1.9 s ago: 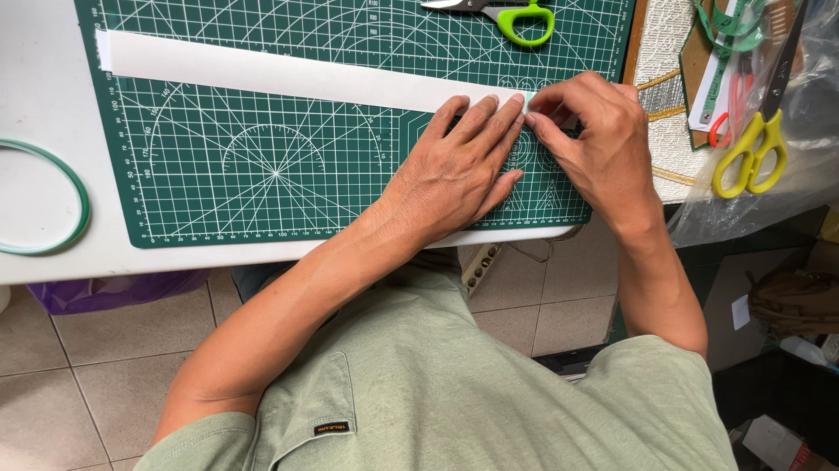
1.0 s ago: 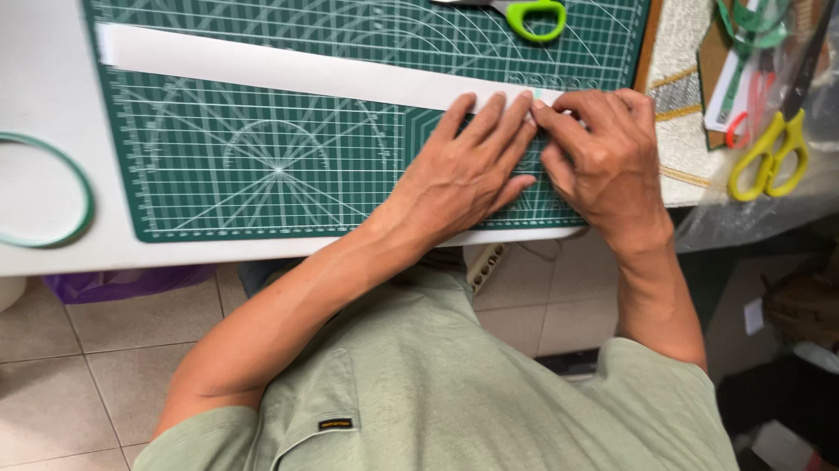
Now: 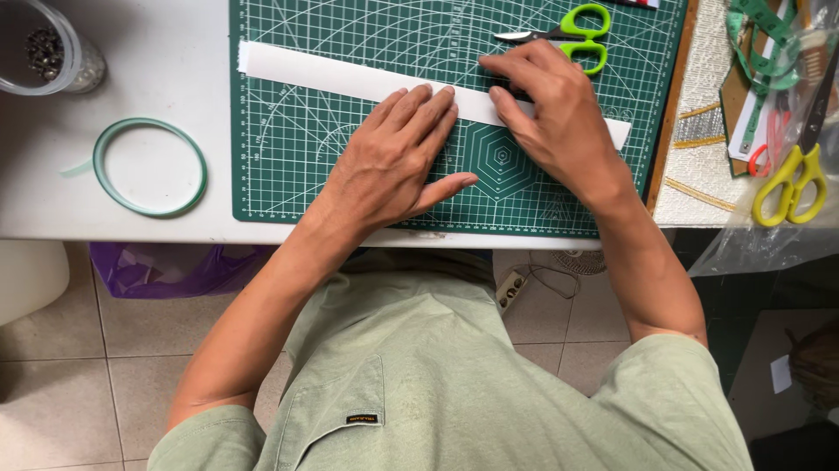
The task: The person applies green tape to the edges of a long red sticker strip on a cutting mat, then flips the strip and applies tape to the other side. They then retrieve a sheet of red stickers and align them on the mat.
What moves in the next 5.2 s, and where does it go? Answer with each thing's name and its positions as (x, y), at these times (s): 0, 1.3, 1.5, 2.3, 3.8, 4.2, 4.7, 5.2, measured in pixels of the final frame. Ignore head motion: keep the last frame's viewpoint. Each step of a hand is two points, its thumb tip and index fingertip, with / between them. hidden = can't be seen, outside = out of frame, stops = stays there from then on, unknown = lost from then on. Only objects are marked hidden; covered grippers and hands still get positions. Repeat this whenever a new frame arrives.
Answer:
left hand: (476, 182)/(447, 105) (477, 175)/(449, 107) (477, 172)/(447, 109) (460, 150)/(442, 113) (452, 154)/(447, 113) (467, 162)/(451, 115) stops
right hand: (495, 91)/(488, 60) (485, 98)/(461, 64) (486, 107)/(461, 64) (490, 148)/(471, 126) (462, 106)/(467, 100) (460, 103)/(469, 90) (478, 111)/(470, 89) (484, 132)/(460, 106)

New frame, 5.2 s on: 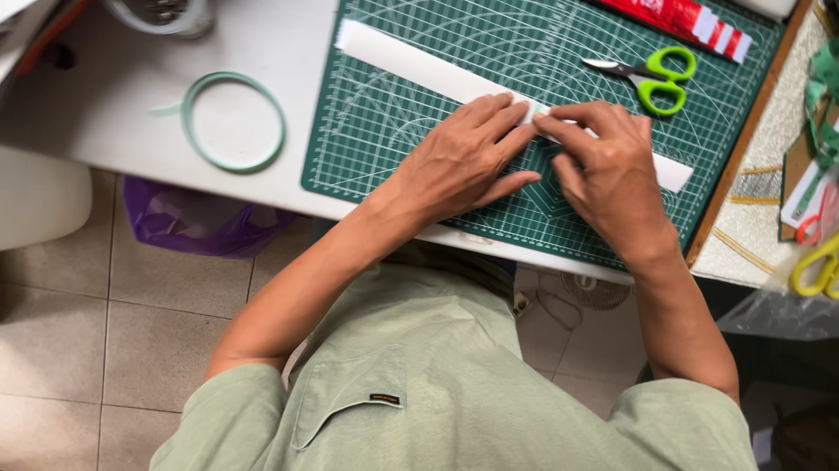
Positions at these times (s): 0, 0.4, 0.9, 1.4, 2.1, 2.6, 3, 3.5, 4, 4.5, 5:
long red sticker strip with white back: (511, 106) (507, 107) (501, 108) (490, 105) (489, 106) (487, 101) (490, 108) stops
left hand: (539, 177)/(530, 118) (405, 97)/(351, 37) (416, 121)/(353, 48) (419, 117)/(356, 50) (417, 117)/(361, 53) (418, 123)/(350, 48) (317, 76)/(305, 70) (314, 74)/(308, 47) (335, 75)/(335, 45) (336, 72)/(347, 51) (320, 66)/(338, 50)
right hand: (554, 151)/(538, 121) (547, 109)/(535, 78) (392, 44)/(364, 10) (382, 38)/(360, 18) (371, 33)/outside (380, 40)/outside (375, 67)/(324, 35) (377, 43)/(341, 11) (383, 87)/(345, 61) (379, 87)/(354, 59) (348, 55)/(355, 53)

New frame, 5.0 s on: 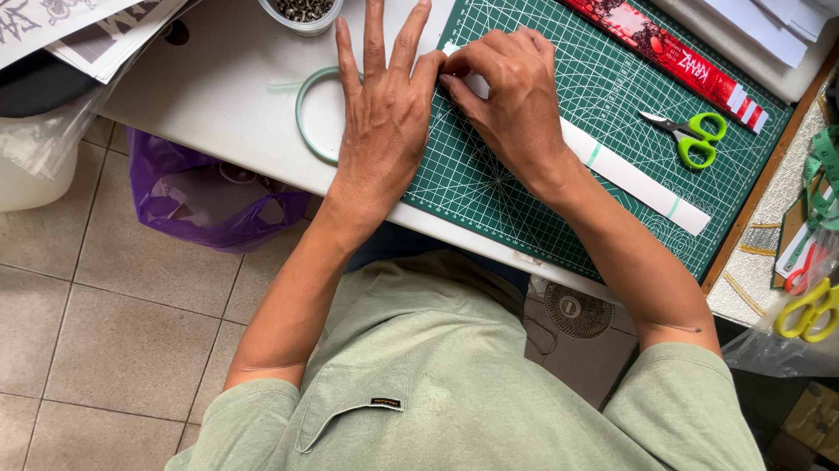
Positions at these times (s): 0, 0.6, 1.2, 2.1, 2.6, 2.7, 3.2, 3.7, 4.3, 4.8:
left hand: (415, 80)/(434, 69) (411, 81)/(438, 63) (418, 82)/(439, 65) (439, 94)/(446, 78) (442, 88)/(449, 78) (443, 90)/(448, 79) (441, 92)/(446, 79) (440, 92)/(445, 77) (439, 94)/(444, 80) (434, 96)/(434, 98)
right hand: (443, 75)/(451, 74) (445, 71)/(455, 68) (447, 67)/(457, 62) (448, 62)/(457, 61) (449, 62)/(457, 60) (452, 64)/(458, 61) (466, 56)/(465, 52) (467, 60)/(463, 54) (467, 80)/(462, 62) (466, 94)/(453, 63)

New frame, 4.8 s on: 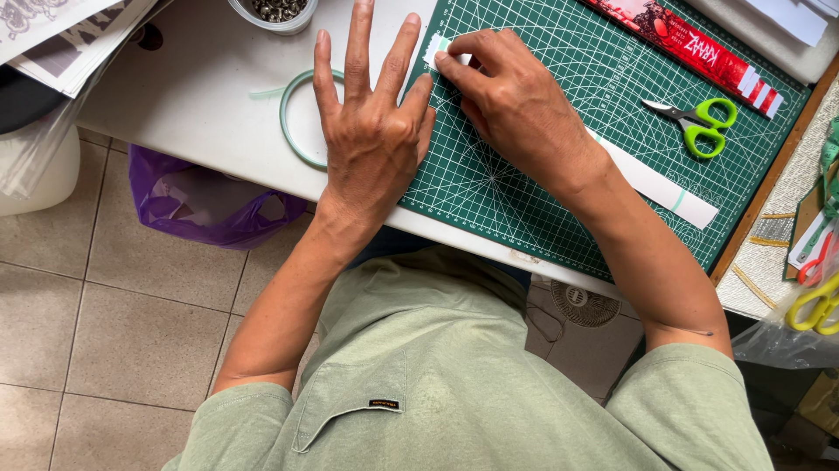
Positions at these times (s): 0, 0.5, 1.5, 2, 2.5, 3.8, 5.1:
long red sticker strip with white back: (570, 135) (570, 135) (571, 134) (572, 135) (580, 139) (584, 142) (574, 171)
left hand: (422, 92)/(423, 94) (429, 94)/(435, 77) (427, 93)/(430, 75) (426, 90)/(429, 75) (423, 102)/(432, 74) (401, 109)/(430, 77) (509, 172)/(523, 148)
right hand: (455, 89)/(440, 57) (457, 95)/(439, 59) (465, 78)/(437, 56) (468, 82)/(438, 59) (483, 76)/(454, 37) (714, 216)/(717, 196) (668, 254)/(672, 232)

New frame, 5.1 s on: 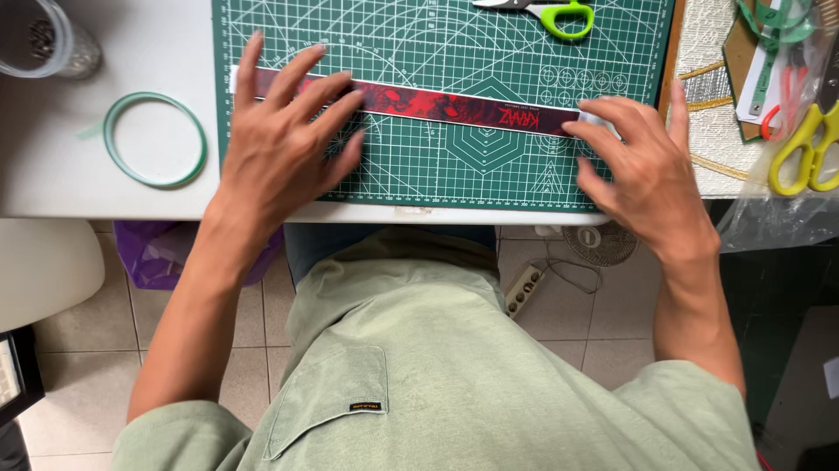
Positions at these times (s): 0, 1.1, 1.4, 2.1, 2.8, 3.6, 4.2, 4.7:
left hand: (352, 130)/(352, 100) (467, 190)/(436, 114) stops
right hand: (581, 158)/(570, 132) (561, 169)/(566, 141) (563, 171)/(564, 145) (576, 142)/(575, 116) (617, 127)/(610, 102) (563, 138)/(572, 114) (587, 116)/(583, 101) (468, 119)/(446, 91)

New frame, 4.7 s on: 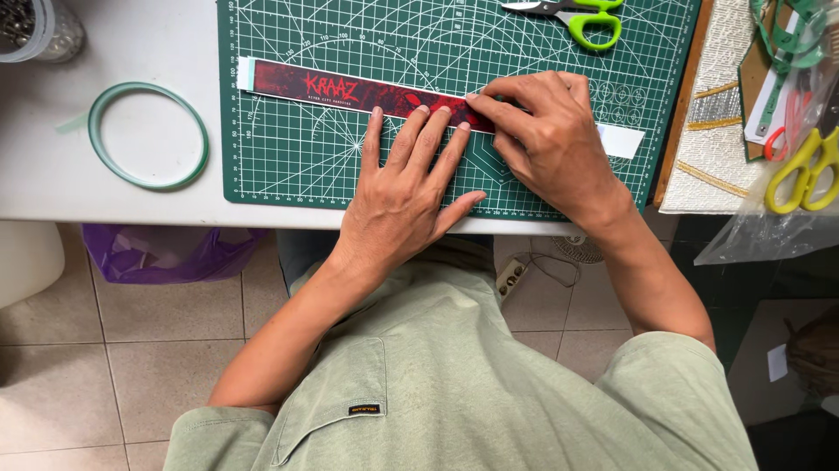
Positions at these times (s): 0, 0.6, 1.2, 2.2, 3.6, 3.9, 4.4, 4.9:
long red sticker strip with white back: (439, 110) (438, 110) (437, 108) (437, 109) (412, 109) (409, 108) (410, 108) (416, 110)
left hand: (485, 197)/(461, 125) (484, 195)/(461, 127) (485, 199)/(450, 126) (480, 194)/(449, 123) (315, 157)/(247, 94) (320, 155)/(252, 98) (322, 160)/(250, 92) (325, 161)/(249, 88)
right hand: (489, 127)/(471, 98) (502, 123)/(478, 97) (495, 147)/(473, 128) (473, 132)/(478, 120) (301, 112)/(255, 82) (288, 119)/(256, 88) (306, 99)/(259, 74) (250, 47)/(257, 26)

